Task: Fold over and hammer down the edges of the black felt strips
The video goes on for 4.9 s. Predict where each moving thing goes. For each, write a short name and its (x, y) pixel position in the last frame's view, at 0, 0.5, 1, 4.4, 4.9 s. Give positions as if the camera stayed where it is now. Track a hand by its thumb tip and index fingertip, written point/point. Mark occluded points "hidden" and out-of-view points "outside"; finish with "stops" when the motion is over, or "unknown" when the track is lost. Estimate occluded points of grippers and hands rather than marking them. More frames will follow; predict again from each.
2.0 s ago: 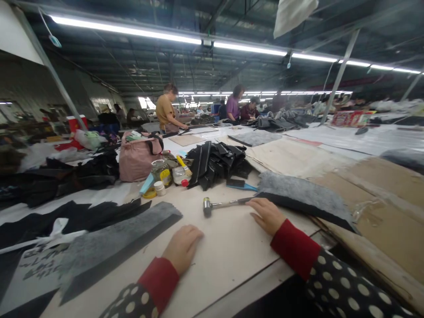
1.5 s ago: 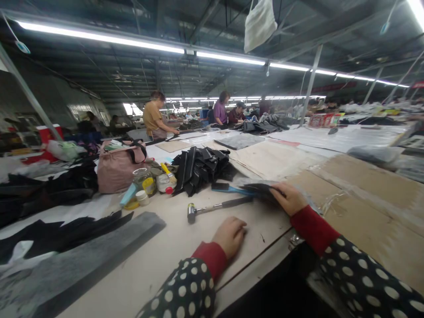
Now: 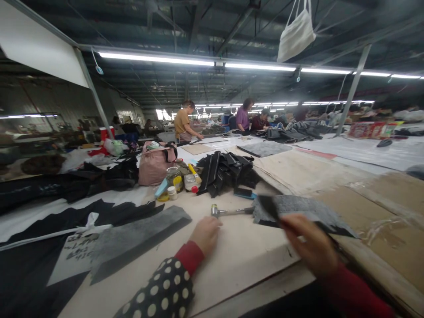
black felt strip with grey backing: (273, 212) (234, 251) stops
narrow black insert strip: (142, 246) (144, 247) (146, 245) (204, 252) (234, 249)
left hand: (217, 229)/(222, 228) (176, 230)/(179, 230) (171, 229)/(179, 226) unknown
right hand: (282, 232)/(270, 225) (216, 290)/(215, 290) (199, 236)/(196, 239) (243, 229)/(238, 234) (268, 235)/(270, 240)

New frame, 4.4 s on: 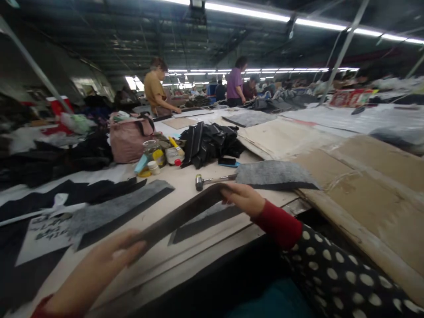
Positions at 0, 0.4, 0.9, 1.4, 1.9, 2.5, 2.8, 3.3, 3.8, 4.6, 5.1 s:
black felt strip with grey backing: (209, 219) (209, 219) (209, 219) (209, 219) (209, 219) (209, 219) (209, 219) (209, 219) (206, 216) (209, 214) (197, 211)
narrow black insert strip: (182, 216) (212, 211) (215, 218) (216, 217) (214, 218) (215, 217) (214, 217) (215, 217) (206, 221) (209, 220) (189, 219)
right hand: (221, 192)/(216, 197) (245, 195)/(248, 199) (246, 204)/(250, 202) (246, 204)/(249, 204) (246, 203)/(249, 203) (246, 203)/(250, 204) (246, 204)/(250, 202) (252, 205)/(249, 202) (245, 211)/(244, 207) (239, 224)/(237, 206) (268, 193)/(258, 183)

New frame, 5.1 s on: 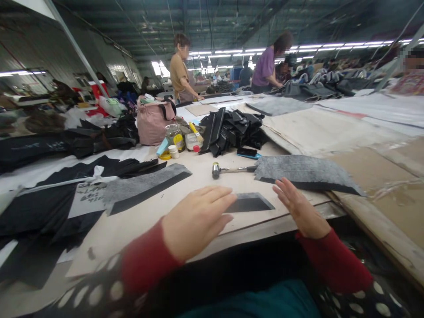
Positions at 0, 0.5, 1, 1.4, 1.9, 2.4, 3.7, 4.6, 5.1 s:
left hand: (231, 215)/(239, 199) (256, 187)/(259, 187) (260, 192)/(260, 195) (261, 191)/(260, 194) (264, 189)/(258, 193) (257, 189)/(254, 193) (265, 195)/(262, 199) (259, 192)/(256, 195) (260, 192)/(257, 195)
right hand: (296, 190)/(283, 177) (301, 185)/(278, 172) (294, 184)/(267, 174) (286, 188)/(261, 176) (288, 190)/(263, 176) (301, 186)/(279, 171) (289, 196)/(277, 174) (290, 194)/(274, 173) (303, 187)/(279, 172)

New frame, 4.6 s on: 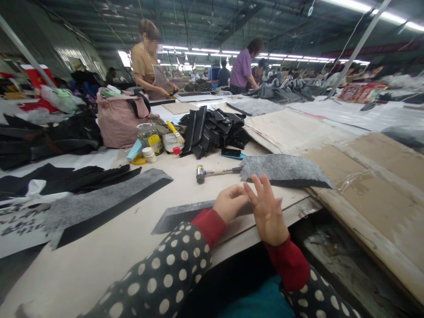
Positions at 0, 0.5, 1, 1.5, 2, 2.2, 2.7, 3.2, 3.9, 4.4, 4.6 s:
left hand: (249, 196)/(246, 200) (250, 197)/(247, 200) (247, 201)/(247, 204) (259, 198)/(255, 203) (263, 203)/(254, 206) (263, 205)/(257, 209) (249, 208)/(253, 210) (250, 211)/(254, 208) (248, 209)/(248, 203) (247, 209)/(247, 203) (247, 208)/(252, 199)
right hand: (281, 198)/(263, 176) (291, 188)/(267, 174) (297, 186)/(270, 173) (263, 201)/(256, 197) (264, 205)/(259, 205) (263, 207)/(259, 208) (269, 201)/(265, 203) (258, 200)/(264, 208) (258, 206)/(252, 202) (257, 205)/(248, 203) (257, 208)/(250, 206)

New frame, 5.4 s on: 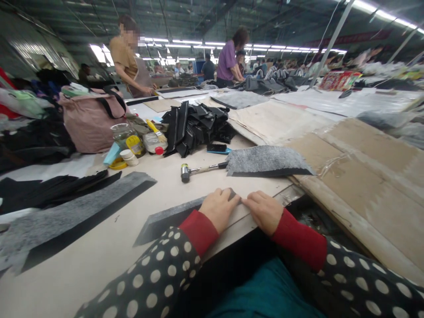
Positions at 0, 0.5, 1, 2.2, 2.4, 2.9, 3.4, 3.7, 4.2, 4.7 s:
black felt strip with grey backing: (188, 208) (187, 210) (187, 208) (203, 204) (204, 204) (205, 204) (211, 203) (213, 202) (214, 203) (210, 204)
narrow black insert strip: (178, 219) (178, 219) (178, 219) (216, 204) (219, 203) (223, 204) (216, 205) (217, 204) (215, 207) (211, 208)
left hand: (233, 206)/(241, 197) (233, 206)/(239, 199) (233, 205)/(237, 201) (219, 192)/(223, 190) (220, 192)/(226, 189) (222, 194)/(227, 195) (217, 193)/(221, 190) (217, 193)/(223, 190) (211, 195)/(220, 194) (201, 200)/(210, 199)
right hand: (250, 207)/(243, 205) (241, 195)/(231, 193) (240, 197)/(228, 194) (239, 191)/(230, 186) (241, 190)/(230, 186) (239, 190)/(232, 192) (236, 192)/(238, 190) (239, 190)/(226, 186) (222, 199)/(228, 197) (222, 198)/(214, 198)

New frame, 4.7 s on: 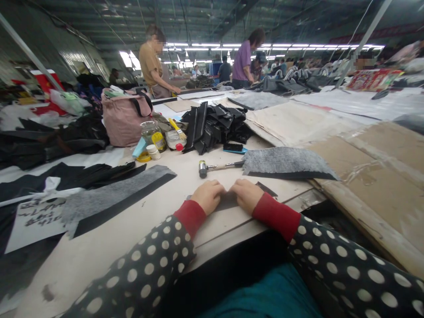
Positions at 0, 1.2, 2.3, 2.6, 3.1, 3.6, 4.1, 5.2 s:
black felt strip with grey backing: (227, 200) (227, 199) (224, 223) (214, 254) (214, 251) (216, 252) (216, 253) (219, 255)
narrow black insert strip: (227, 203) (216, 204) (222, 225) (212, 255) (212, 251) (214, 253) (215, 253) (217, 255)
left hand: (217, 195)/(226, 195) (193, 200)/(202, 196) (194, 202)/(195, 181) (200, 201)/(200, 181) (191, 193)/(197, 189) (191, 194)/(196, 193) (185, 196)/(192, 198) (196, 197)/(204, 195)
right hand: (238, 195)/(230, 195) (218, 199)/(213, 198) (233, 231)/(224, 218) (209, 196)/(207, 186) (202, 197)/(198, 191) (204, 194)/(200, 192) (199, 197)/(202, 199) (213, 193)/(208, 192)

